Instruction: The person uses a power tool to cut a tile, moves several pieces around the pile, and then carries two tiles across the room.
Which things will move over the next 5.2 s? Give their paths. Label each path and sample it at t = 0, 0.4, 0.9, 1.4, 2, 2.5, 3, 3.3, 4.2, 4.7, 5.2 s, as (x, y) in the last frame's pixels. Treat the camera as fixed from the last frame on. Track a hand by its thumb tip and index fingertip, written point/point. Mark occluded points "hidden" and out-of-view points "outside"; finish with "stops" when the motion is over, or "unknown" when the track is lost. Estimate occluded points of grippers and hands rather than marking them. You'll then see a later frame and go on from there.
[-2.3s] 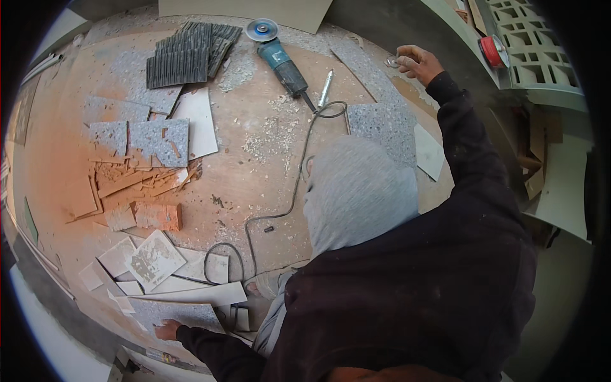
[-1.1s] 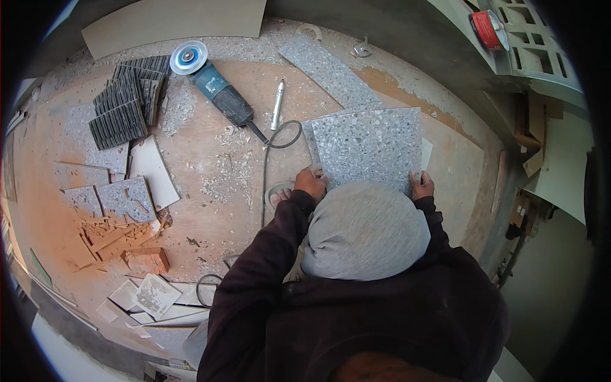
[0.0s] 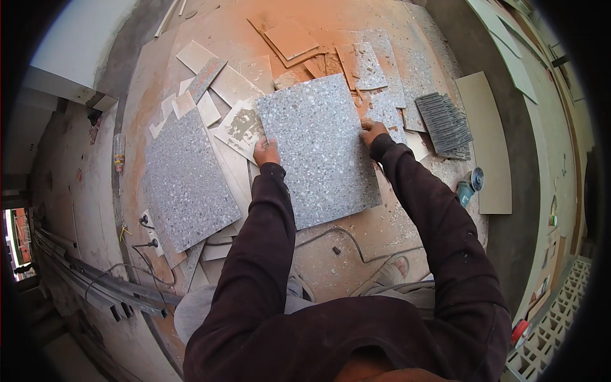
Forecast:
grey speckled terrazzo tile: (320, 153) (316, 137) (307, 130) (318, 130) hidden hidden hidden hidden hidden hidden hidden
grey speckled terrazzo tile: (189, 180) (189, 180) (189, 180) (194, 175) (306, 131) (305, 132) (313, 130) (310, 128) (340, 134) stops
teal angle grinder: (466, 190) (466, 190) (466, 190) (466, 190) (466, 190) (466, 190) (466, 190) (465, 192) (460, 197) (460, 195) (450, 193)
left hand: (271, 138)/(267, 139) (272, 123)/(269, 120) (230, 127)/(225, 121) (160, 187)/(160, 199) (265, 137)/(266, 144) (275, 140)/(270, 137) (280, 142)/(270, 135) (281, 144)/(270, 137) (279, 188)/(273, 186) (281, 202)/(279, 202) (410, 215)/(402, 200)
right hand: (357, 131)/(358, 126) (351, 114)/(356, 111) (333, 106)/(335, 97) (235, 193)/(240, 190) (357, 144)/(361, 149) (371, 149)/(373, 144) (371, 154)/(374, 147) (372, 157)/(376, 150) (440, 213)/(443, 207) (443, 213)/(454, 204) (436, 218)/(449, 206)

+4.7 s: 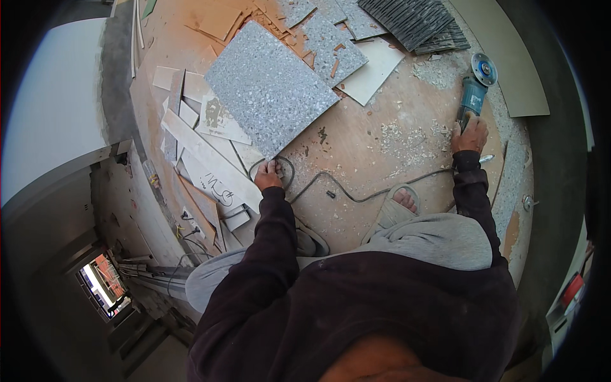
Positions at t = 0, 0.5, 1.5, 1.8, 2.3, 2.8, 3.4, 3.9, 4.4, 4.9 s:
grey speckled terrazzo tile: (270, 90) (270, 90) (270, 90) (258, 87) (266, 88) (264, 101) stops
teal angle grinder: (473, 97) (439, 105) (209, 118) (207, 94) (228, 47) (240, 29) (242, 28) (242, 29) (249, 35) (261, 43)
left hand: (272, 162)/(272, 161) (387, 141)/(379, 124) (250, 118)/(244, 110) (255, 81)/(242, 88) (252, 91)/(229, 102) (247, 99)/(223, 108) (245, 99)/(222, 108) unknown
right hand: (458, 126)/(470, 111) (430, 137)/(452, 116) (251, 145)/(256, 116) (276, 90)/(283, 75) (272, 66)/(282, 45) (250, 58)/(267, 43) (250, 57)/(263, 44) (250, 58)/(266, 45) (255, 64)/(271, 52) (266, 75)/(281, 61)

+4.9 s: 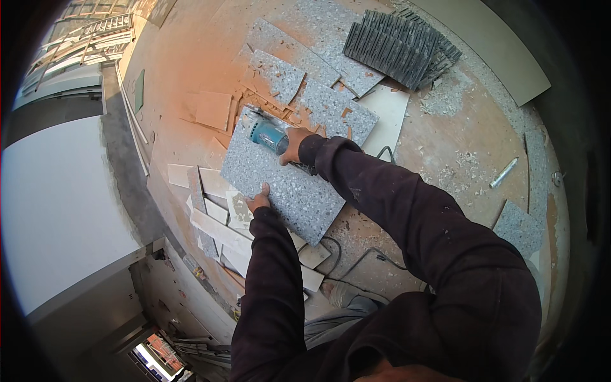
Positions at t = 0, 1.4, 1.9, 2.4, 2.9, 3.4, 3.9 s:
teal angle grinder: (269, 136) (346, 183) (369, 198) (363, 191) (276, 137) (249, 122) (243, 121)
left hand: (267, 183)/(246, 196) (262, 181)/(253, 196) (261, 180)/(259, 195) (268, 180)/(253, 194) (268, 183)/(246, 194) stops
right hand: (284, 162)/(293, 141) (366, 215)/(368, 185) (388, 230)/(387, 197) (383, 223)/(385, 192) (289, 164)/(298, 141) (259, 148)/(269, 131) (254, 146)/(265, 129)

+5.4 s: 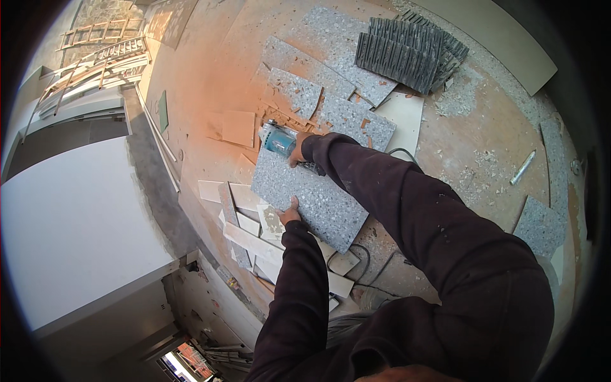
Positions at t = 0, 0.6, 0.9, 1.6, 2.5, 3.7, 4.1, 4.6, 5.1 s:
teal angle grinder: (281, 142) (289, 147) (293, 150) (301, 153) (310, 159) (323, 165) (324, 166) (333, 172) (339, 174)
right hand: (294, 166)/(302, 147) (304, 171)/(312, 152) (308, 175)/(316, 154) (317, 180)/(324, 158) (326, 186)/(332, 165) (339, 194)/(343, 169) (340, 194)/(345, 168) (350, 201)/(354, 176) (355, 202)/(360, 177)

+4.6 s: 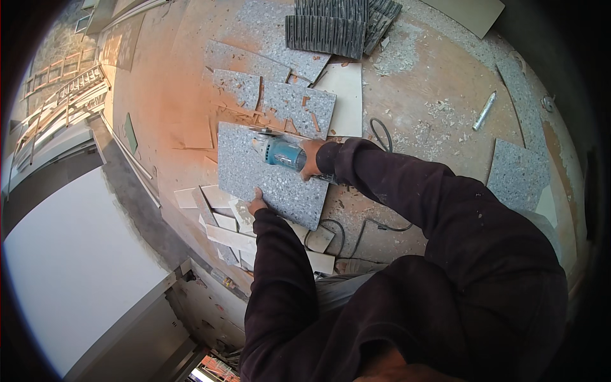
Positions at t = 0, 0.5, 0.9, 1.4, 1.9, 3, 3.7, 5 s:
teal angle grinder: (285, 155) (291, 155) (292, 154) (300, 158) (309, 161) (322, 165) (331, 169) (341, 172)
right hand: (306, 178)/(308, 153) (311, 178)/(313, 154) (313, 177)/(313, 152) (323, 181)/(323, 157) (330, 184)/(331, 160) (344, 191)/(343, 163) (354, 194)/(352, 167) (365, 200)/(362, 169)

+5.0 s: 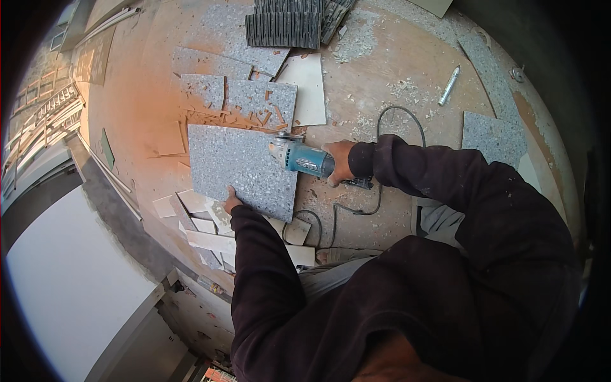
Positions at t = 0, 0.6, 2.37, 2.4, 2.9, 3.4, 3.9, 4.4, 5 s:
grey speckled terrazzo tile: (242, 171) (240, 171) (221, 277) (221, 277) (221, 277) (235, 194) (233, 193) (227, 209) (217, 238)
teal angle grinder: (308, 159) (312, 161) (268, 163) (268, 163) (337, 102) (373, 64) (371, 64) (370, 65) (362, 74)
left hand: (233, 184)/(227, 201) (228, 183)/(225, 199) (279, 155)/(279, 151) (280, 157)/(279, 152) (363, 108)/(341, 103) (266, 196)/(258, 205) (262, 195)/(273, 201) (253, 192)/(268, 197) (242, 190)/(253, 191)
right hand: (335, 184)/(329, 155) (338, 185)/(331, 153) (331, 199)/(284, 186) (330, 204)/(279, 181) (365, 148)/(358, 133) (392, 90)/(396, 66) (394, 93)/(395, 66) (399, 87)/(399, 65) (281, 129)/(291, 112)

